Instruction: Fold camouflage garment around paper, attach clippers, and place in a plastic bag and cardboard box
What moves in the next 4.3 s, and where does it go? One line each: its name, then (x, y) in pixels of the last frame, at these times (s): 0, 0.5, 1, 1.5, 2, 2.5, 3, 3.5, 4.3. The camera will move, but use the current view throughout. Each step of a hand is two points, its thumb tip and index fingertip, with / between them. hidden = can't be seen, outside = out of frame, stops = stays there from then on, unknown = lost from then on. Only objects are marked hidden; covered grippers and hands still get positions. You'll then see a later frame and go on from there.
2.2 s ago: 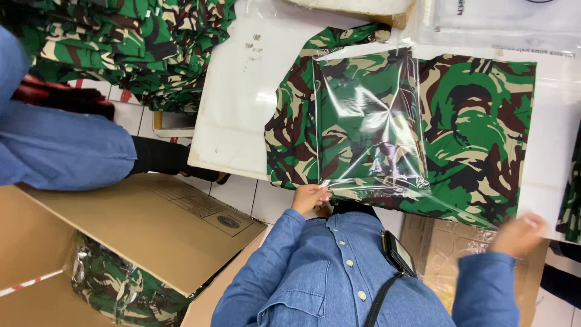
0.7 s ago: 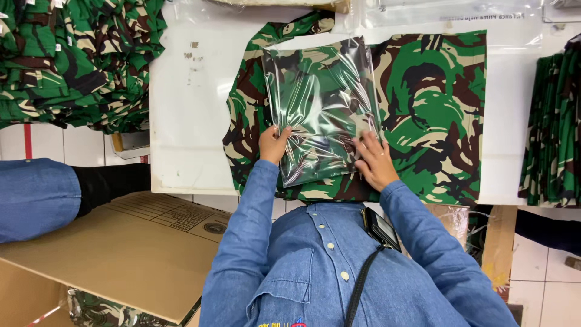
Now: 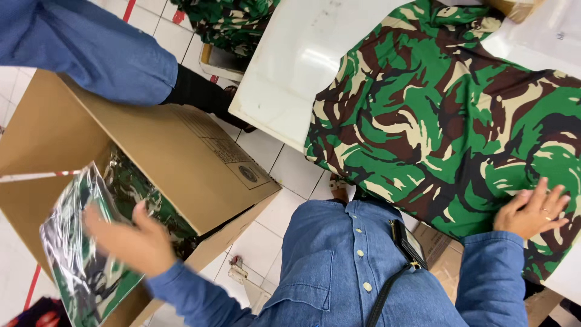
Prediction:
bagged folded camouflage shirt: (89, 250) hidden hidden hidden hidden (153, 199) stops
camouflage shirt: (449, 132) (449, 132) (449, 132) (449, 132) (449, 132) (449, 132) (449, 132) (449, 132) (488, 129)
white paper sheet: hidden hidden outside outside (484, 155) (405, 119) (392, 109) (390, 108) (383, 104)
left hand: (147, 198)/(108, 199) (348, 115)/(342, 99) (366, 75)/(359, 51) (367, 73)/(360, 50) (429, 121)/(438, 122) (353, 147)/(351, 153) (346, 142)/(350, 153) (359, 107)/(352, 101) (363, 94)/(351, 70)
right hand: (527, 193)/(545, 180) (571, 164)/outside outside outside (524, 249)/(517, 231) (466, 149)/(490, 140) (461, 129)/(481, 118) (461, 129)/(481, 116) (407, 83)/(403, 63)

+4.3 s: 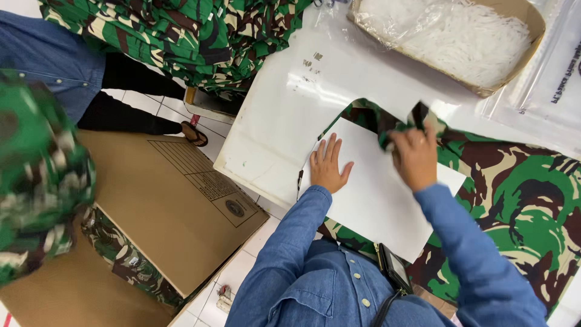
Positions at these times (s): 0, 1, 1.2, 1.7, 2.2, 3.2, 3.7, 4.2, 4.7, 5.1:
camouflage shirt: (472, 204) (436, 204) (434, 194) (438, 191) (392, 195) (430, 187) (428, 192) (450, 225) (428, 203) (428, 201)
white paper sheet: (377, 191) (428, 216) stops
small clear plastic clip: hidden hidden hidden hidden hidden (346, 174) (330, 170) (357, 170) stops
left hand: (353, 162)/(340, 139) (335, 165)/(348, 169) (340, 172)/(341, 174) (341, 172)/(341, 167) (341, 179)/(333, 177) (339, 173)/(333, 163) (333, 178)/(324, 165) (372, 202)/(382, 193) (391, 209)/(384, 200) (407, 186)/(418, 175)
right hand: (394, 154)/(390, 138) (374, 186)/(362, 178) (349, 194)/(354, 181) (346, 171)/(351, 169) (361, 104)/(362, 104) (348, 173)/(349, 167) (331, 168)/(334, 168) (383, 238)/(385, 214) (534, 304)/(537, 299) (566, 193)/(553, 174)

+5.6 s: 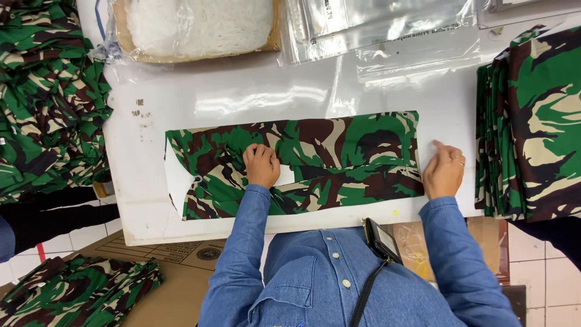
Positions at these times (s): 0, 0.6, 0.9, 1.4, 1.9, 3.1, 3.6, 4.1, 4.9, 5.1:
camouflage shirt: (298, 163) (291, 173) (245, 165) (263, 169) (264, 174) (260, 168) (252, 165) (258, 166) stops
white paper sheet: (180, 177) (180, 177) (180, 177) (215, 125) (230, 120) (221, 120) (233, 112) (215, 126) stops
small clear plastic clip: hidden hidden hidden hidden hidden (205, 101) (204, 137) hidden hidden hidden
left hand: (272, 157)/(273, 159) (222, 205)/(222, 201) (221, 204)/(228, 198) (224, 165)/(214, 166) (213, 147)/(211, 151) (211, 138)/(210, 141) (209, 142)/(208, 141) (208, 141)/(207, 140) (261, 113)/(262, 113) (261, 115)/(261, 114)
right hand: (431, 152)/(434, 146) (367, 132)/(376, 113) (190, 181)/(172, 156) (324, 170)/(335, 161) (275, 105)/(280, 103) (205, 98)/(195, 97) (204, 132)/(205, 129) (208, 105)/(206, 102) (260, 103)/(260, 100) (256, 102)/(258, 98)

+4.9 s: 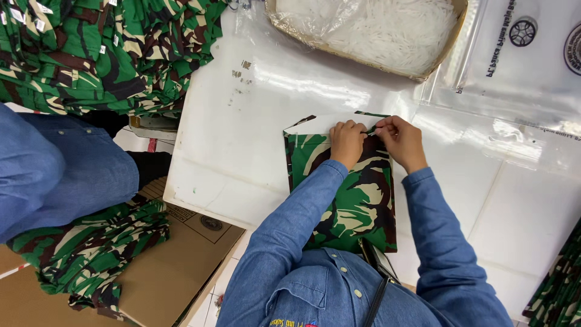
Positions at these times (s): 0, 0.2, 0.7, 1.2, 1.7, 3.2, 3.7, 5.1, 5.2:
white paper sheet: (325, 124) (323, 125) (323, 122) (323, 122) (321, 122) (345, 123) stops
clear printed plastic bag: (531, 50) (531, 50) (531, 50) (531, 50) (531, 50) (431, 153) (421, 163) (414, 171) (415, 167)
left hand: (364, 131)/(364, 130) (361, 132)/(363, 131) (360, 132)/(362, 130) (360, 132)/(362, 131) (359, 131)/(361, 131) (354, 205)/(323, 177) (343, 210)/(326, 189) (353, 218)/(363, 199) (359, 223)/(363, 191)
right hand: (380, 126)/(381, 123) (374, 122)/(377, 120) (374, 121)/(371, 115) (370, 120)/(369, 114) (367, 124)/(365, 119) (372, 222)/(366, 221) (347, 215)/(362, 202) (364, 224)/(362, 224) (369, 225)/(375, 219)

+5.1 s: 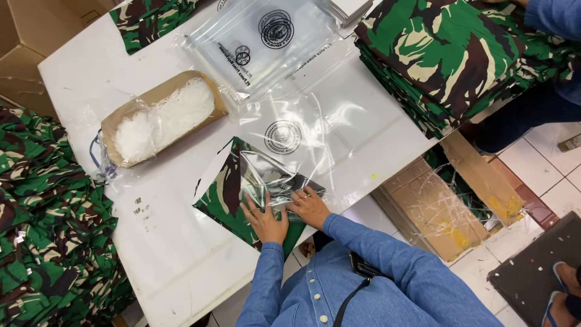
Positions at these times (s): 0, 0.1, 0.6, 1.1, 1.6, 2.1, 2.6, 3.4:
camouflage shirt: (254, 195) (254, 195) (254, 195) (254, 195) (254, 195) (254, 198) (260, 184) (273, 193)
white paper sheet: (213, 170) (213, 170) (213, 170) (213, 170) (213, 170) (215, 175) (225, 161) (238, 157)
clear printed plastic bag: (283, 150) (282, 147) (268, 128) (201, 91) (212, 116) (216, 125) (216, 123) (232, 144)
left hand: (282, 209)/(269, 192) (287, 207)/(264, 188) (248, 175)/(229, 157) (205, 158)/(189, 144) (205, 189)/(199, 172) (200, 204)/(200, 190) (211, 208)/(216, 194) (242, 214)/(235, 208)
right hand: (291, 204)/(291, 205) (301, 203)/(298, 195) (310, 147)/(295, 124) (250, 123)/(242, 104) (263, 148)/(256, 147) (227, 206)/(222, 205) (219, 212)/(218, 210) (289, 150)/(292, 151)

